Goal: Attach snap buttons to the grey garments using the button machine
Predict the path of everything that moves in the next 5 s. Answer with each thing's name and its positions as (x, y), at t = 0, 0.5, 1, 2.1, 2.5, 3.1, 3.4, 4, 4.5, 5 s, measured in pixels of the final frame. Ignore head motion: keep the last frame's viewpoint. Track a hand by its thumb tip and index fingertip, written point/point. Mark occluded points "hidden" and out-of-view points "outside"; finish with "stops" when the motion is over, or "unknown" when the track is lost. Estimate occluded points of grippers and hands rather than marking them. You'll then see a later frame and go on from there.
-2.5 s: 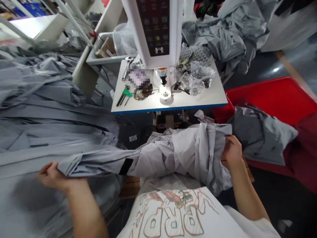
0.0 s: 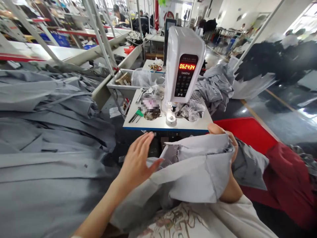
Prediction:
grey garment: (183, 173) (197, 171) (187, 158) (170, 152) (170, 153) (170, 153) (171, 155) (170, 153) stops
left hand: (160, 162)/(157, 142) (196, 138)/(189, 146) (183, 129)/(180, 135) (168, 115)/(167, 116) (169, 116)/(167, 116) (172, 118)/(172, 117) stops
right hand: (217, 128)/(218, 138) (233, 145)/(230, 142) (186, 128)/(184, 132) (173, 114)/(173, 115) (174, 114)/(173, 116) (180, 119)/(178, 119) (194, 116)/(192, 116) (193, 120)/(191, 120) (194, 119)/(192, 119) (195, 120)/(193, 122)

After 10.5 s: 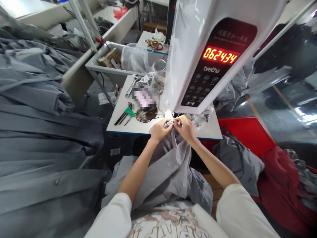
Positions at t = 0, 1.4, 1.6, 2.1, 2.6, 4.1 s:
right hand: (175, 121)/(174, 121) (172, 121)/(172, 122) (174, 121)/(173, 121) (189, 115)/(188, 114) (192, 113)/(189, 113) (175, 122)/(175, 119)

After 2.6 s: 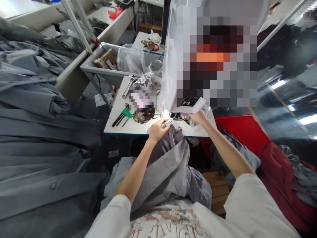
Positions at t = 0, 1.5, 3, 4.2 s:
left hand: (170, 125)/(169, 121) (170, 124)/(169, 121) (167, 122)/(169, 122) (164, 119)/(166, 118)
right hand: (189, 113)/(186, 113) (173, 122)/(173, 119) (175, 120)/(174, 123) (178, 119)/(177, 123)

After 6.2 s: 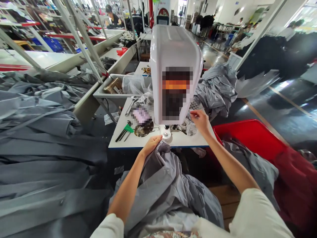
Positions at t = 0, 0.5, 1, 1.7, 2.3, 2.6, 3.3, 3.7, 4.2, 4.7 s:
grey garment: hidden (164, 187) (163, 187) (165, 182) stops
right hand: (190, 116)/(188, 115) (166, 133)/(166, 133) (168, 142)/(165, 139) (168, 130)/(167, 132) (169, 131)/(167, 132) (171, 130)/(170, 131) (176, 132)/(173, 131) (191, 133)/(189, 132) stops

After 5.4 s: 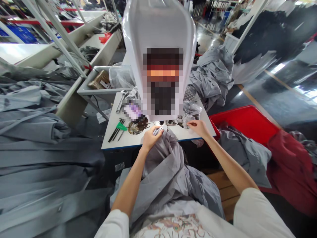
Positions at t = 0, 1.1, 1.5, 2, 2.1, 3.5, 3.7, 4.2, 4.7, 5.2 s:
grey garment: (166, 177) (166, 177) (166, 177) (166, 177) (166, 177) (159, 178) stops
right hand: (189, 125)/(187, 124) (189, 126)/(187, 125) (190, 126)/(187, 126) (190, 126)/(187, 123) (191, 125)/(189, 124) (161, 126)/(161, 128) (162, 127)/(161, 128) (163, 126)/(164, 128) stops

